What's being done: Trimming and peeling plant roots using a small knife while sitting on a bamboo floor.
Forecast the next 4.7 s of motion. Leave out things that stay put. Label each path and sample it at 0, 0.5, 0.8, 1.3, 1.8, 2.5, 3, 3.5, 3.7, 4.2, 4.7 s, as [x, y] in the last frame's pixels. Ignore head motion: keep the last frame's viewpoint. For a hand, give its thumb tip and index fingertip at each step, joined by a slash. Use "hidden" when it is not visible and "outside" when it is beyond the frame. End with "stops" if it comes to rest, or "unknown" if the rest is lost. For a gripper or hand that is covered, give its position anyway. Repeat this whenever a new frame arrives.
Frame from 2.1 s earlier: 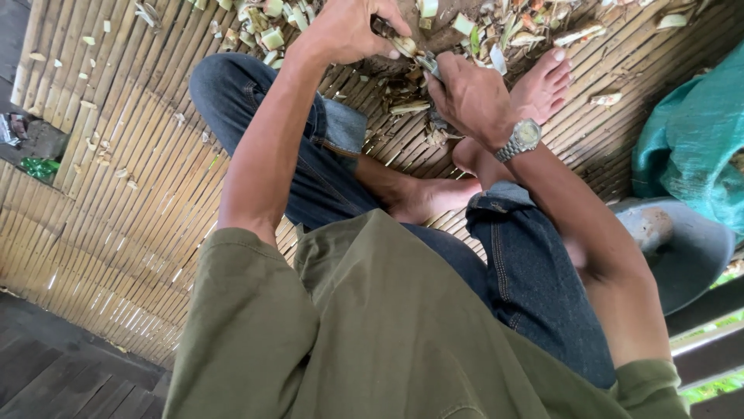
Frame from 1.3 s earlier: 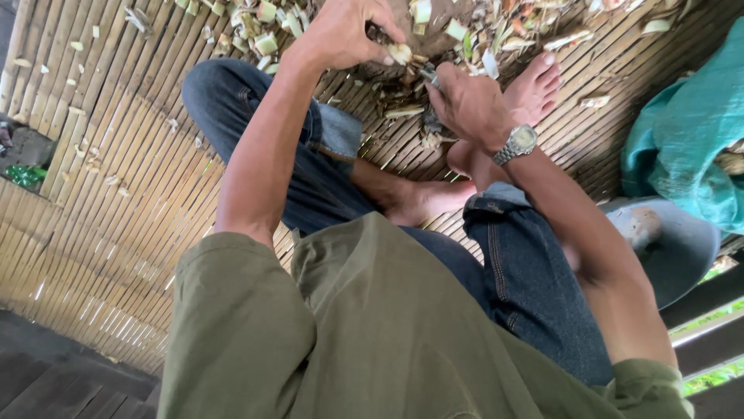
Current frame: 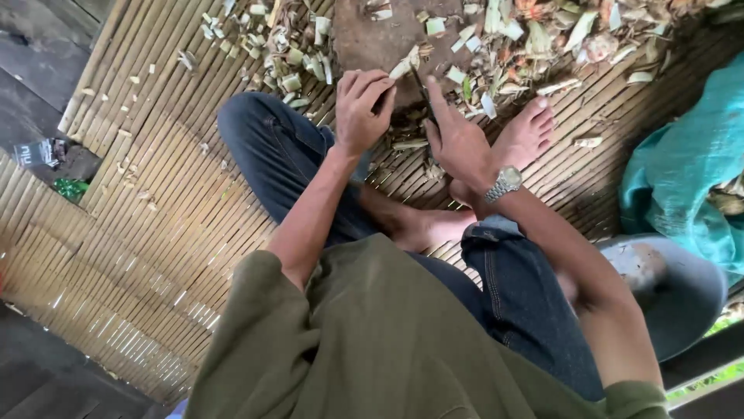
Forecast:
metal utility knife: [424, 93] [405, 94] [402, 93] [435, 122] [486, 113] [483, 98] [494, 117] [503, 103] [495, 111] [484, 113] [482, 125]
pale slender root piece: [408, 63] [408, 67] [406, 64] [418, 64] [543, 85] outside hidden hidden hidden hidden hidden
small orange-tinged root piece: hidden hidden hidden hidden hidden hidden outside [486, 33] [440, 74] [438, 72] [438, 79]
left hand: [394, 92]/[394, 85] [392, 91]/[393, 88] [393, 90]/[393, 88] [386, 90]/[385, 87] [437, 100]/[430, 87] [714, 91]/[743, 46] outside [482, 44]/[498, 32] [431, 79]/[439, 63] [436, 77]/[437, 64] [432, 83]/[427, 86]
right hand: [431, 126]/[444, 80] [415, 121]/[411, 80] [413, 117]/[409, 77] [443, 143]/[439, 106] [474, 104]/[470, 117] [480, 105]/[474, 103] [487, 113]/[476, 111] [491, 104]/[479, 121] [489, 106]/[481, 122] [477, 113]/[474, 124] [474, 120]/[471, 132]

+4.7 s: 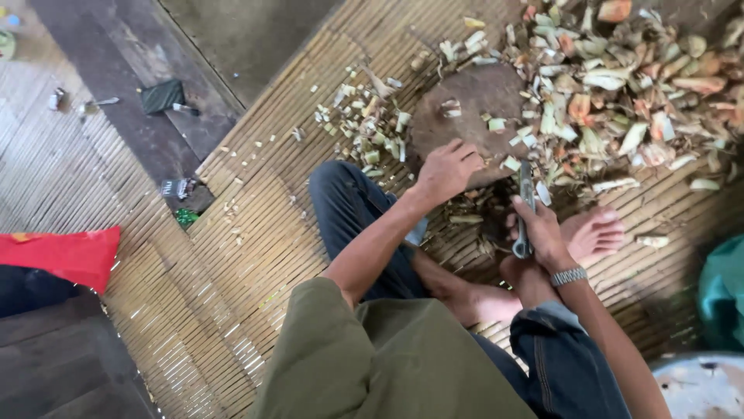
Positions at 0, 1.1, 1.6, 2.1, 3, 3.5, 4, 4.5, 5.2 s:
metal utility knife: [525, 203] [521, 203] [477, 181] [468, 179] [471, 189] [505, 204] [538, 204] [543, 209] [642, 152]
small orange-tinged root piece: [485, 158] [471, 165] [467, 157] [466, 154] [465, 154] [486, 148] [665, 144] outside outside
left hand: [479, 162]/[474, 163] [463, 169]/[462, 160] [459, 172]/[457, 167] [451, 170]/[452, 165] [450, 164]/[449, 162] [430, 133]/[426, 124] [625, 155]/[631, 135] [652, 146]/[673, 151] [593, 70]/[589, 38]
right hand: [518, 197]/[515, 208] [516, 196]/[511, 206] [484, 195]/[486, 164] [474, 194]/[471, 166] [476, 199]/[469, 173] [500, 216]/[509, 182] [524, 199]/[526, 196] [532, 201]/[530, 198] [609, 163]/[618, 177]

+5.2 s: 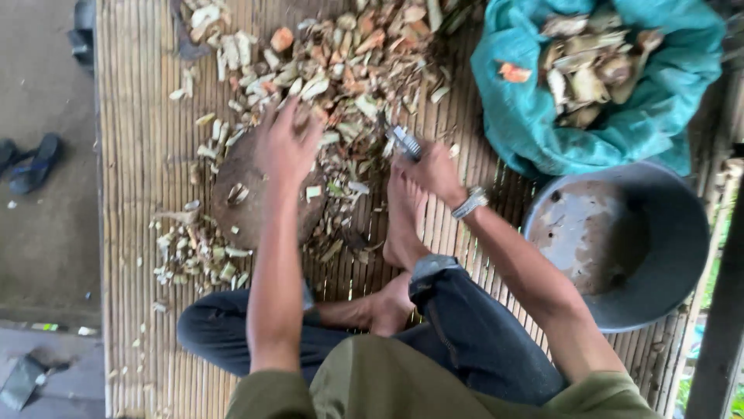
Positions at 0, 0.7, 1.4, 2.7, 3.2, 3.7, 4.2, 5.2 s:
metal utility knife: [406, 141] [520, 85] [339, 195] [333, 209] [332, 217] stops
thick round brownish root piece: [307, 114] [309, 223] [309, 211] [298, 201] [299, 203] [304, 206] [303, 212] [299, 213]
left hand: [324, 118]/[304, 100] [309, 223]/[306, 204] [325, 221]/[308, 199] [308, 216]/[297, 188] [307, 217]/[292, 188] stops
right hand: [392, 163]/[409, 165] [496, 89]/[512, 82] [332, 206]/[343, 200] [341, 218]/[336, 200] [335, 223]/[334, 207] [328, 222]/[328, 204] stops

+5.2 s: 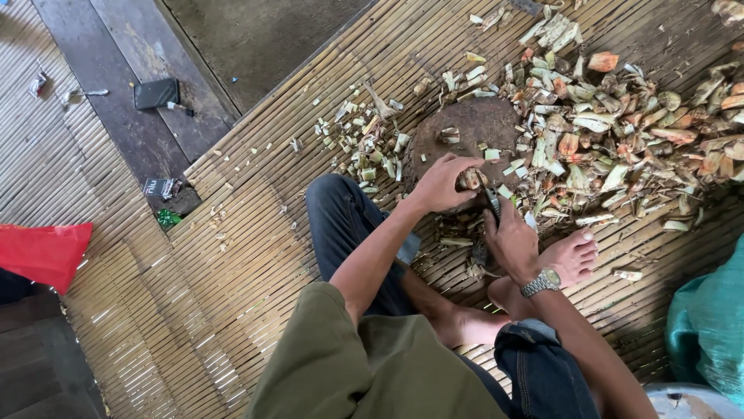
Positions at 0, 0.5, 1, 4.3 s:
metal utility knife: [492, 203] [489, 201] [499, 186] hidden
left hand: [473, 194]/[482, 161] [470, 192]/[477, 160] [479, 199]/[490, 173] [475, 194]/[485, 167]
right hand: [487, 211]/[499, 199] [483, 209]/[495, 198] [492, 181]/[492, 183] outside

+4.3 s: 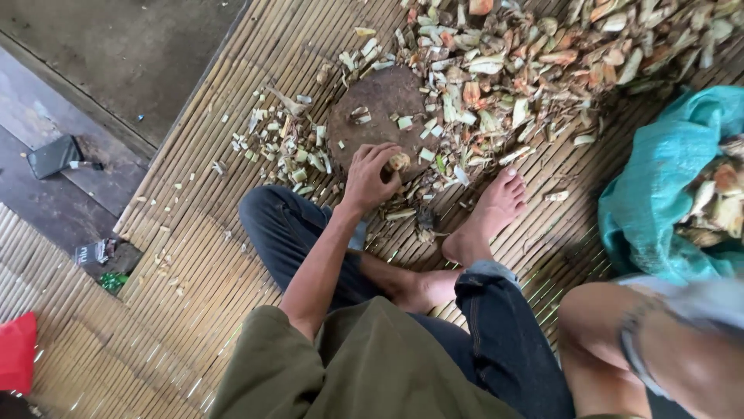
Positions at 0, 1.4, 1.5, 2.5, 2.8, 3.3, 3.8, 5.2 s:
metal utility knife: hidden [421, 161] [420, 162] [419, 163] [425, 159] [439, 167] [461, 148] [419, 177]
thick round brownish root piece: [398, 162] [404, 167] [405, 167] [402, 169] [404, 167] [407, 169] [423, 145] [392, 162]
left hand: [399, 178]/[399, 150] [410, 176]/[405, 154] [411, 176]/[406, 155] [408, 176]/[402, 159] [412, 179]/[403, 157] [413, 178]/[408, 163] [430, 173]/[413, 124] [392, 172]/[398, 152]
right hand: [724, 241]/[732, 251] [413, 173]/[419, 170] [417, 172]/[421, 168] [412, 172]/[419, 177] [411, 163]/[423, 176] [421, 164]/[428, 170] [437, 158]/[443, 143] [420, 182]/[423, 173]

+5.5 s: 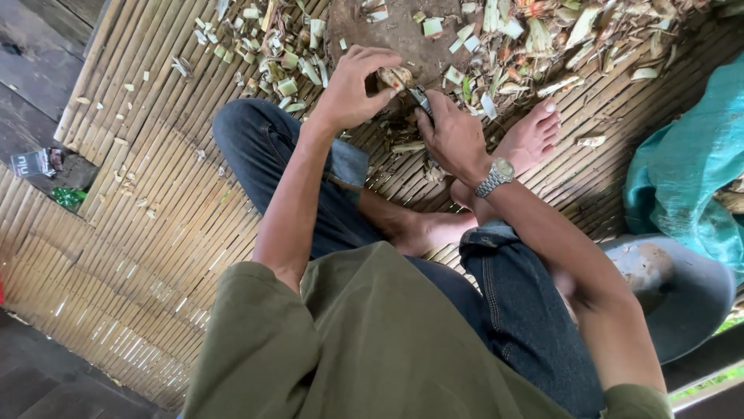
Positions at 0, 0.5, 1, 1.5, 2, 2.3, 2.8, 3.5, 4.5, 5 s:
metal utility knife: [421, 100] [431, 95] [424, 103] [398, 106] [389, 106] [388, 106] [387, 107] [393, 106] [635, 98] [686, 119]
thick round brownish root piece: [394, 78] [397, 78] [370, 90] [361, 93] [359, 95] [360, 96] [361, 98] [361, 97] [601, 79] hidden
left hand: [391, 95]/[400, 64] [395, 99]/[401, 60] [368, 105]/[376, 77] [361, 111]/[353, 92] [358, 113]/[340, 76] [359, 114]/[343, 76] [361, 114]/[345, 79] [359, 114]/[344, 81] [576, 70]/outside outside
right hand: [421, 110]/[431, 92] [420, 103]/[435, 87] [421, 114]/[427, 94] [399, 115]/[404, 94] [392, 116]/[393, 95] [391, 116]/[393, 94] [393, 116]/[395, 94] [398, 116]/[398, 96] [595, 93]/[594, 86] [724, 92]/[701, 100]

